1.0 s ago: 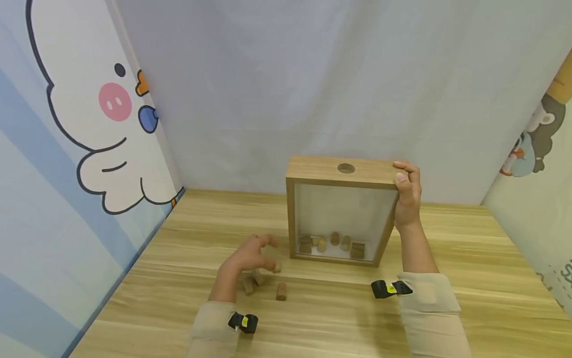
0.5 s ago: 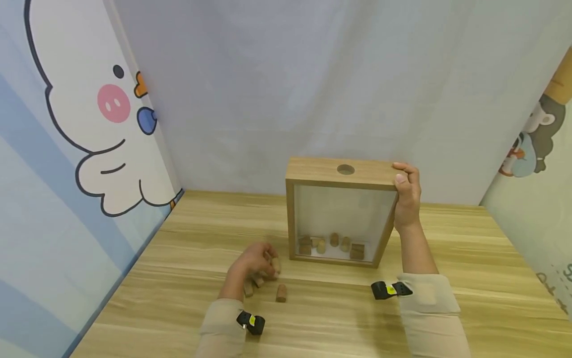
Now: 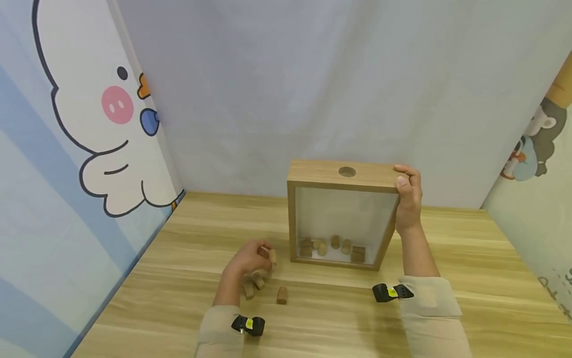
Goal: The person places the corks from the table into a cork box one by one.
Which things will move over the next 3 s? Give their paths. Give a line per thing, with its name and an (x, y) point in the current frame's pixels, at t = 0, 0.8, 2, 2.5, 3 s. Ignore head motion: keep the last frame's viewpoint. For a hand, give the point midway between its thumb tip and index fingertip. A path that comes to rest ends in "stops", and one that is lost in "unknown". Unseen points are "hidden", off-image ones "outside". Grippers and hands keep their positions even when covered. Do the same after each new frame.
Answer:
light tan cork: (273, 257) (279, 233) (293, 177) (325, 162) (343, 158)
left hand: (272, 253) (278, 230) (294, 178) (322, 166) (340, 161)

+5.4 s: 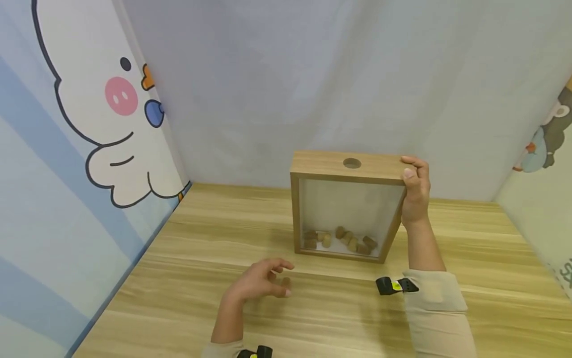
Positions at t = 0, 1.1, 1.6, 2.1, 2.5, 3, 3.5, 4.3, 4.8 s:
brown cork: (286, 285) (286, 284) (297, 259) (296, 230) (299, 197) (321, 154) (348, 151) hidden hidden
left hand: (289, 273) (283, 277) (292, 256) (294, 227) (298, 196) (318, 155) (345, 152) (344, 159) (326, 209)

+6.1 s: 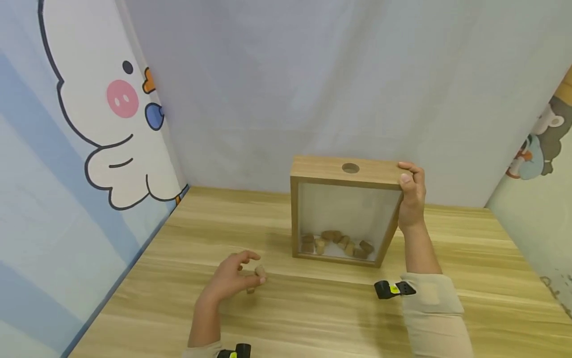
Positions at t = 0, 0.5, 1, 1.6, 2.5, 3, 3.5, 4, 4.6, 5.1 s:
tan cork: (250, 287) (249, 282) (253, 279) (265, 262) (313, 229) (320, 192) (325, 158) (341, 148) (350, 156) hidden
left hand: (261, 263) (248, 275) (253, 276) (266, 260) (312, 228) (320, 193) (322, 160) (340, 150) (348, 158) (344, 167)

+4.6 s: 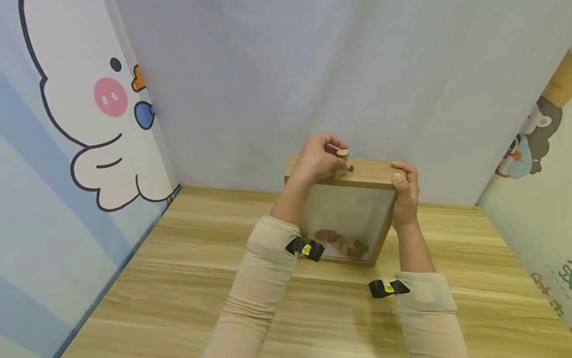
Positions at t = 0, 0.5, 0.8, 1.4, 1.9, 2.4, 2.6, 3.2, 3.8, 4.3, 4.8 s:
pale beige cork: (256, 277) (256, 277) (256, 277) (256, 277) (256, 277) (256, 277) (256, 277) (255, 277) (257, 255) (262, 227) (268, 191)
left hand: (341, 159) (337, 168) (325, 189) (302, 227) (279, 252) (257, 266) (254, 266) (252, 272) (257, 250) (265, 221) (271, 191)

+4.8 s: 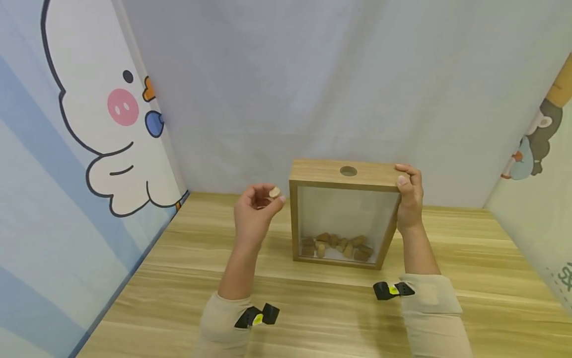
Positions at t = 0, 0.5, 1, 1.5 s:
pale beige cork: (275, 194) (304, 160) (339, 155) (346, 192)
left hand: (277, 194) (305, 161) (336, 156) (342, 160)

